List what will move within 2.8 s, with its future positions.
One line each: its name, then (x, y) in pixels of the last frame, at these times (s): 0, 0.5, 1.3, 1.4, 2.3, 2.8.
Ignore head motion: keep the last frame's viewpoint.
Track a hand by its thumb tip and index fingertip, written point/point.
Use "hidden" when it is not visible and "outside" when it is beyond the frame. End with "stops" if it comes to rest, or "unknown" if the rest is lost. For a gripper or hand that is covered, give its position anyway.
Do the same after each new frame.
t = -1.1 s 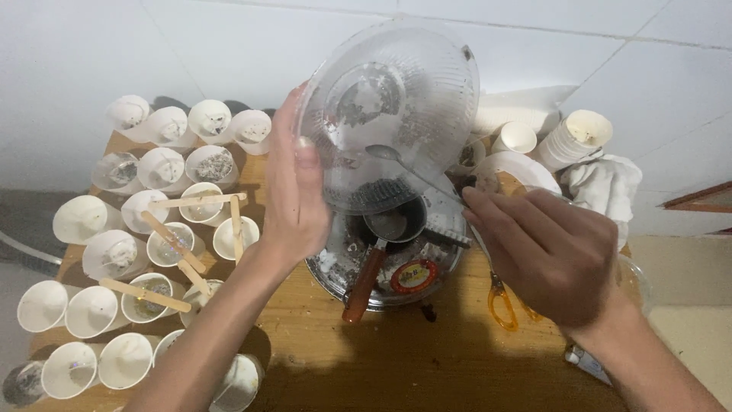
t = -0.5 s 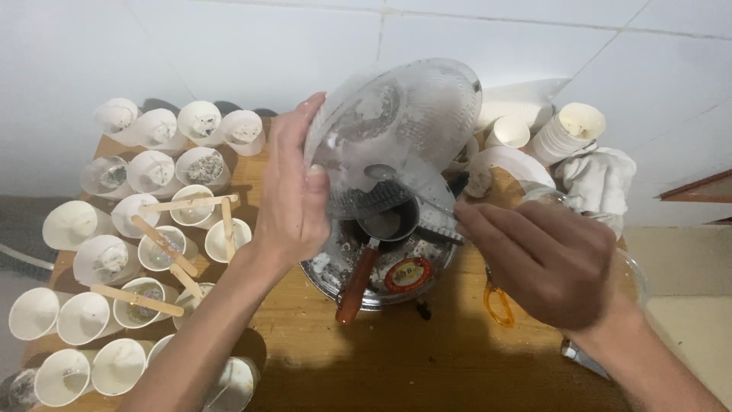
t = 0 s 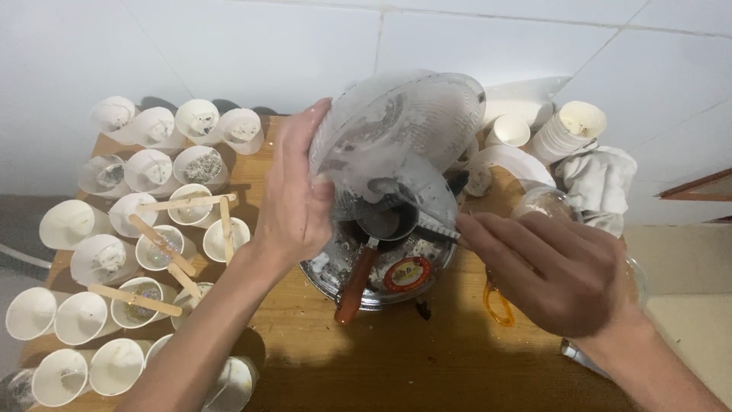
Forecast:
translucent ribbed plastic bowl: (396, 137) (407, 138) (407, 143) stops
small metal spoon: (422, 211) (443, 176) (424, 202) (418, 211) (447, 197) (447, 200)
small white wax chunk: (373, 195) (385, 198) (386, 197) (384, 198) (392, 229) (392, 229)
left hand: (321, 180)/(322, 105) (336, 196)/(334, 113) (337, 212)/(335, 124) (337, 214)/(336, 126) stops
right hand: (474, 230)/(465, 222) (479, 201)/(481, 204) (465, 225)/(463, 219) (457, 230)/(455, 227) (487, 229)/(481, 220) (484, 232)/(484, 222)

